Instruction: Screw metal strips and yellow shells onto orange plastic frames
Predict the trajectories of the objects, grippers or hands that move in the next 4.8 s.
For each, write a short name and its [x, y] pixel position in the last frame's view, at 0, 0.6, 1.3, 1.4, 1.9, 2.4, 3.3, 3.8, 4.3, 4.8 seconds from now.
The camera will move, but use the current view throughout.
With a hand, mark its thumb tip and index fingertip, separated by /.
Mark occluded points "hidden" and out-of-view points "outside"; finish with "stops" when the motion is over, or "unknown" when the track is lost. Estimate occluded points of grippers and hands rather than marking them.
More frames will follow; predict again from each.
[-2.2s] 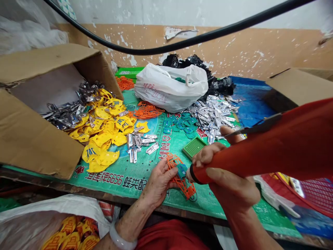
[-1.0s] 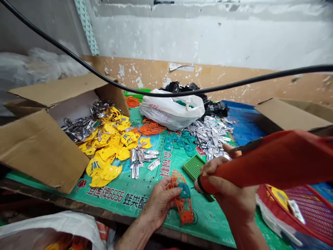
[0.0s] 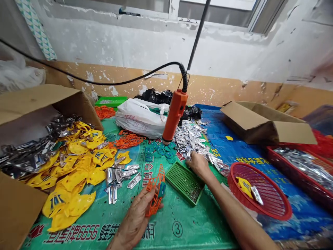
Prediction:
orange plastic frame with teal insert: [156, 191] [158, 197] [164, 202] [165, 199] [168, 196] [171, 204] [176, 213] [173, 210] [175, 206] [176, 205]
silver metal strip: hidden [196, 196] [166, 213] [168, 206] [171, 207] hidden hidden hidden hidden hidden
left hand: [155, 189]/[158, 187] [160, 195]/[164, 190] [162, 210]/[173, 207] [168, 214]/[174, 198] [171, 218]/[177, 205] [170, 225]/[176, 216] [170, 232]/[175, 227] [168, 227]/[174, 223] [163, 221]/[172, 222] [164, 223]/[176, 221]
right hand: [187, 159]/[189, 156] [193, 182]/[192, 184] [169, 210]/[165, 201] [172, 206]/[168, 197] [174, 209]/[171, 200] [184, 220]/[181, 215] [188, 232]/[186, 232] [185, 223]/[181, 220] [190, 221]/[184, 221] [189, 221]/[183, 219]

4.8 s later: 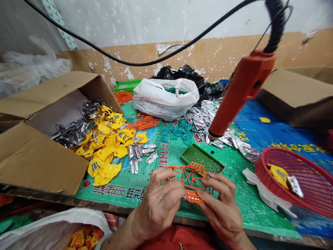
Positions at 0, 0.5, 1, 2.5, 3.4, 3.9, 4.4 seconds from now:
orange electric screwdriver: [238, 95] [238, 95] [238, 95] [238, 95] [218, 113] [215, 115] [214, 115]
orange plastic frame with teal insert: [189, 181] [191, 181] [193, 182] [176, 192] [173, 185] stops
silver metal strip: hidden hidden hidden [179, 183] [175, 176] stops
left hand: [177, 194]/[189, 194] [183, 192]/[193, 190] [188, 195]/[196, 197] [185, 184]/[181, 194] [182, 176]/[179, 185] [181, 174]/[179, 183] [181, 174]/[181, 183]
right hand: [203, 197]/[197, 194] [203, 195]/[199, 194] [201, 195]/[200, 194] [208, 120]/[226, 93] [197, 119]/[203, 119] [195, 121]/[201, 116] [195, 122]/[200, 121]

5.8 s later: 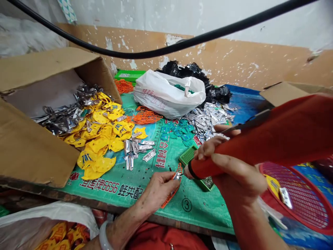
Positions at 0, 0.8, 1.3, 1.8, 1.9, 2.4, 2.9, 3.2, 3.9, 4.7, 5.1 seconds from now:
orange electric screwdriver: [263, 142] [260, 144] [261, 147] [262, 150] [261, 150] [264, 151] [257, 155] [257, 156] [221, 128] [217, 129] [217, 129]
orange plastic frame with teal insert: [171, 187] [173, 178] [173, 180] [174, 179] [173, 179] [176, 178] [172, 195] [172, 196] [175, 184] [175, 182] [175, 181]
silver metal strip: [176, 176] [176, 176] [176, 176] [177, 177] [178, 177] [178, 179] [177, 182] [177, 184] [173, 178] [170, 174] [171, 174]
left hand: [181, 182]/[179, 190] [180, 181]/[179, 190] [178, 180]/[174, 189] [178, 181]/[172, 189] [178, 181]/[173, 189] [181, 184]/[178, 192] [186, 184]/[183, 193] [187, 185]/[185, 190] [181, 175]/[180, 181] [177, 172]/[173, 174] [177, 174]/[175, 175]
right hand: [212, 156]/[224, 131] [204, 155]/[214, 131] unknown

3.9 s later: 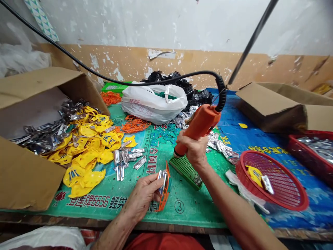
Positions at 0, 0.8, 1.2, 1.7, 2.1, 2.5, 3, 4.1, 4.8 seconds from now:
orange electric screwdriver: [198, 128] [195, 130] [195, 130] [198, 129] [202, 128] [225, 132] [225, 137] [223, 141] [221, 145]
silver metal strip: [162, 182] [159, 178] [160, 178] [159, 178] [160, 179] [165, 171] [166, 175] [168, 181] [168, 182]
left hand: [168, 177]/[169, 184] [164, 175]/[162, 177] [165, 177]/[165, 178] [163, 176]/[162, 169] [163, 176]/[164, 166] [171, 178]/[175, 172] [171, 180]/[175, 181] [166, 188]/[172, 174] [166, 181]/[175, 179]
right hand: [178, 136]/[182, 136] [175, 138]/[180, 137] [175, 138]/[179, 138] [175, 138]/[181, 138] [179, 137]/[185, 136] [195, 147]/[199, 130] [189, 155]/[196, 133] [187, 161]/[195, 133] [182, 165]/[188, 137]

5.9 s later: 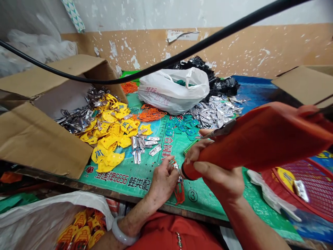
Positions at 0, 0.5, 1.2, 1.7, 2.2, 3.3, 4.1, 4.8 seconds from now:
orange electric screwdriver: [252, 142] [253, 139] [262, 140] [257, 142] [258, 140] [248, 136] [250, 147] [250, 156]
silver metal strip: [176, 171] [177, 176] [179, 180] [177, 176] [178, 178] stops
left hand: [175, 170]/[177, 158] [178, 171]/[182, 168] [182, 176]/[186, 177] [182, 174]/[186, 176] [182, 175]/[185, 172] [177, 174]/[186, 175] [175, 173]/[181, 177] [177, 173]/[181, 176]
right hand: [192, 163]/[198, 141] [199, 158]/[204, 147] [211, 158]/[221, 126] [215, 158]/[224, 126] [210, 155]/[219, 127] [195, 160]/[198, 141] [184, 168]/[193, 167] [186, 173]/[194, 147]

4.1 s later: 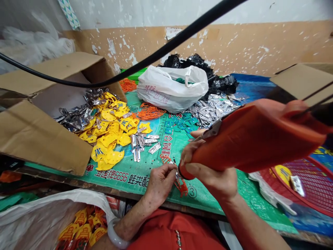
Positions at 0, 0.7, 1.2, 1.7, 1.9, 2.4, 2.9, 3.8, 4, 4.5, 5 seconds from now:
orange electric screwdriver: [247, 140] [248, 150] [272, 126] [259, 82] [239, 75] stops
orange plastic frame with teal insert: [178, 181] [179, 179] [179, 178] [180, 164] [177, 168] [166, 173] [173, 176] [167, 174] [165, 178] [174, 176] [184, 179]
silver metal strip: [178, 178] [178, 176] [176, 170] [180, 175] [177, 181] [172, 181] [166, 180] hidden hidden hidden hidden
silver metal strip: [155, 148] [155, 148] [155, 148] [155, 148] [155, 148] [153, 149] [174, 154] [178, 161] [170, 173] [176, 179] hidden
left hand: [175, 170]/[180, 173] [177, 169]/[181, 173] [176, 173]/[180, 177] [173, 184]/[181, 168] [171, 181]/[173, 185] [160, 181]/[163, 185] [158, 175]/[168, 174] [170, 176]/[178, 173] [167, 181]/[179, 174] [175, 186]/[182, 183] [179, 200]/[194, 197]
right hand: [183, 164]/[192, 162] [185, 168]/[193, 142] [219, 145]/[229, 114] [191, 141]/[190, 130] [157, 144]/[156, 144] [152, 149]/[152, 145] [172, 156]/[180, 162] [182, 164]/[180, 164] [184, 173]/[173, 171] [183, 181]/[178, 173] [199, 198]/[191, 190]

